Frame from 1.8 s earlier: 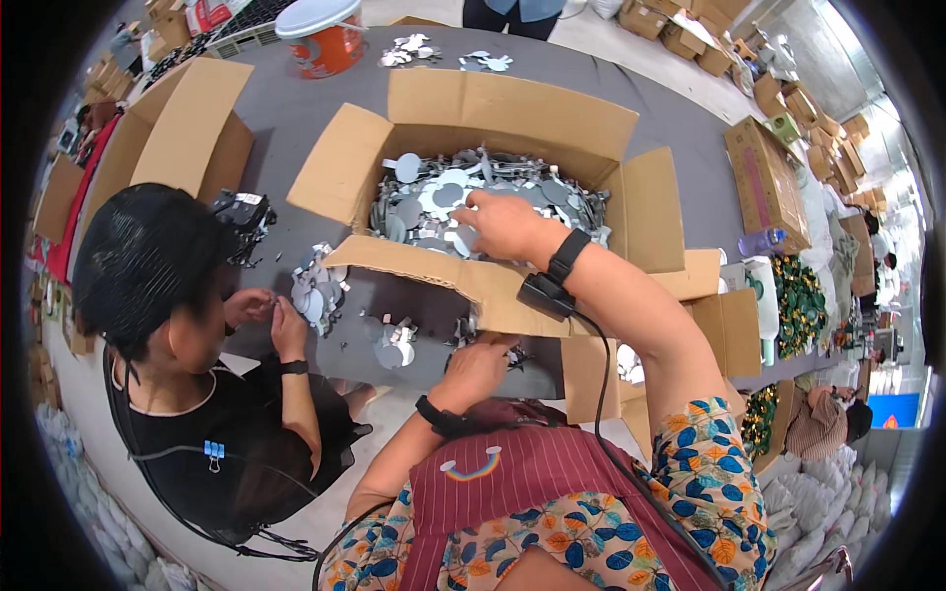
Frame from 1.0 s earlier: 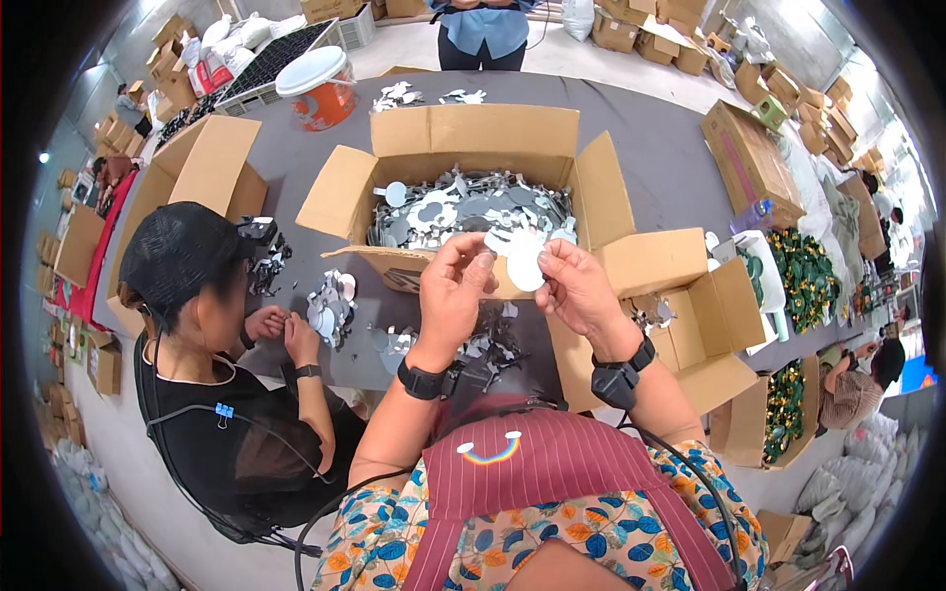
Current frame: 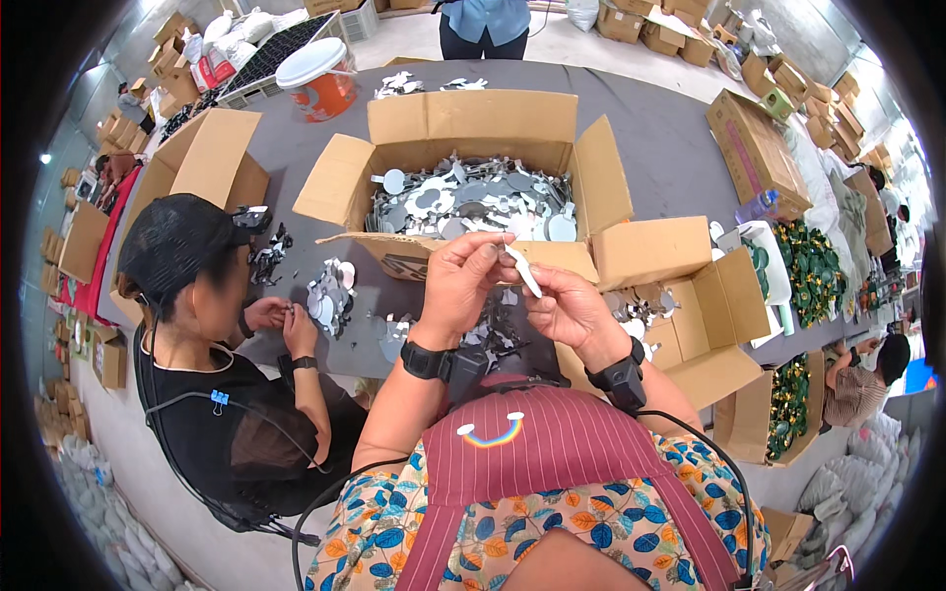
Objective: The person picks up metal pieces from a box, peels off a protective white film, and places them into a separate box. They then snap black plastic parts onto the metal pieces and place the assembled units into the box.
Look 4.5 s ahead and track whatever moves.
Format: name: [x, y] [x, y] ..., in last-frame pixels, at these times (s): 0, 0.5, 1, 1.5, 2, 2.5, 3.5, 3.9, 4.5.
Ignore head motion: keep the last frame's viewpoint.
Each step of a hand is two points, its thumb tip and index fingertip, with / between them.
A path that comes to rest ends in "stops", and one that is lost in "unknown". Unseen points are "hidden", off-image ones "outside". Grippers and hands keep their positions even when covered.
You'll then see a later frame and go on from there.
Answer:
round grey-white piece with tab: [523, 272] [545, 266] [543, 271] [542, 273] [530, 295] [536, 317] [538, 317] [539, 312] [560, 276]
left hand: [491, 246]/[507, 236] [492, 275]/[484, 284] [498, 278]/[510, 267] [519, 284]/[523, 277] [516, 252]/[522, 263] [533, 268]/[530, 270] [529, 271]/[532, 271] [538, 276]/[544, 271] [540, 265]/[547, 270]
right hand: [538, 268]/[522, 272] [563, 253]/[558, 256] [566, 261]/[564, 260] [548, 253]/[540, 253] [536, 271]/[534, 255] [540, 280]/[526, 278] [547, 283]/[534, 278] [545, 289]/[536, 275] [570, 276]/[568, 260]

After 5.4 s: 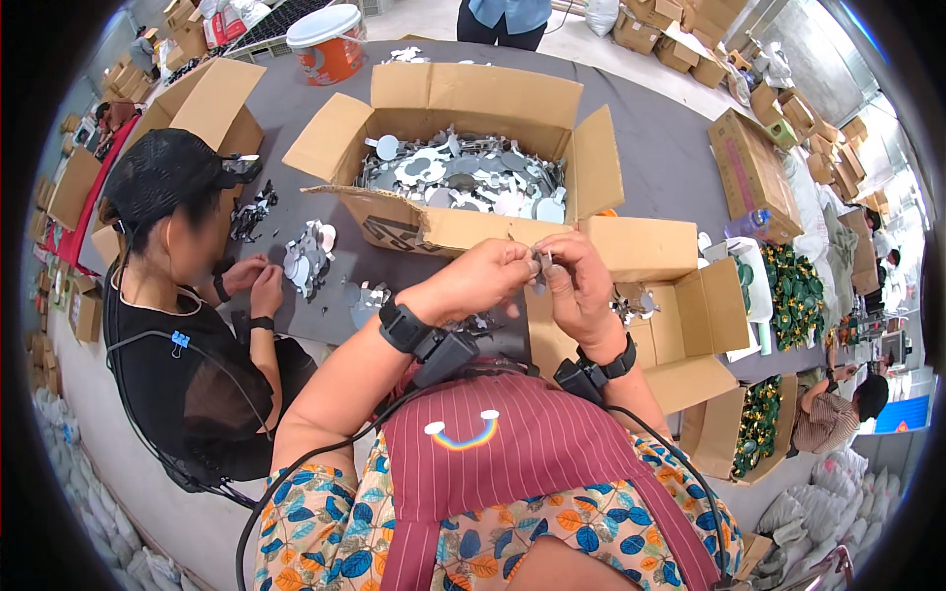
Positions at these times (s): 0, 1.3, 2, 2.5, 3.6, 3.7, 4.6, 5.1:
round grey-white piece with tab: [542, 267] [647, 300] hidden hidden hidden hidden hidden hidden
round grey-white piece with tab: hidden hidden hidden [464, 189] [537, 209] [526, 219] [532, 207] [507, 226]
left hand: [538, 267]/[534, 282] [451, 304]/[456, 298] [449, 300]/[457, 294] [492, 304]/[501, 299] [460, 201]/[486, 226] [462, 199]/[485, 225] [481, 228]/[470, 221] [477, 226]/[470, 223]
right hand: [549, 263]/[551, 248] [632, 305]/[638, 304] [486, 203]/[491, 203] [484, 213]/[482, 212] [539, 215]/[539, 195] [532, 226]/[532, 214] [542, 217]/[534, 209] [522, 227]/[510, 227]

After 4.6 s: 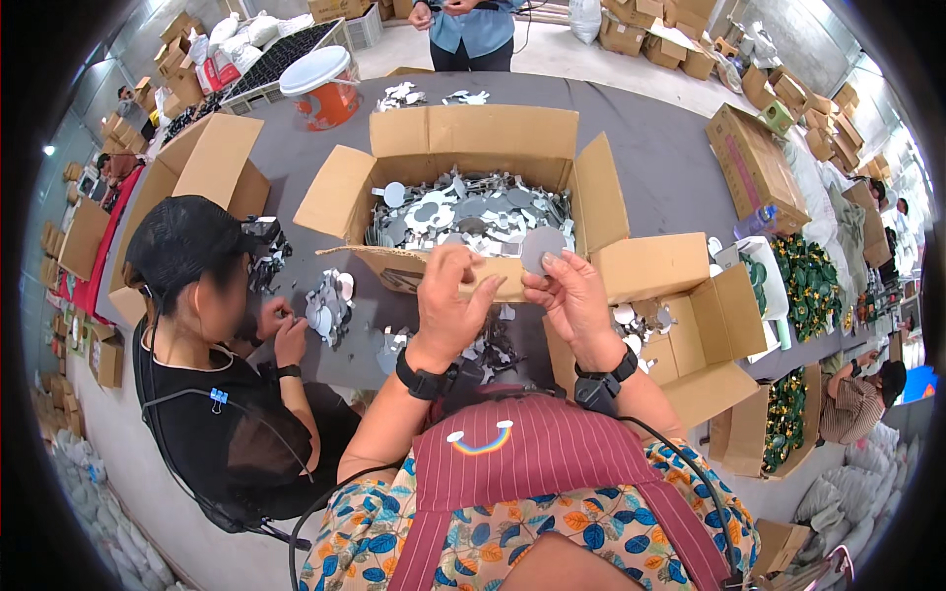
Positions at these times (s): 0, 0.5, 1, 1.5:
round grey-white piece with tab: [542, 250] [520, 273] [515, 274] [510, 296]
left hand: [496, 277]/[484, 272] [491, 277]/[485, 275] [454, 255]/[456, 270] [509, 299]/[508, 279]
right hand: [552, 259]/[545, 251] [535, 272]/[524, 272] [529, 278]/[517, 281] [519, 288]/[508, 286]

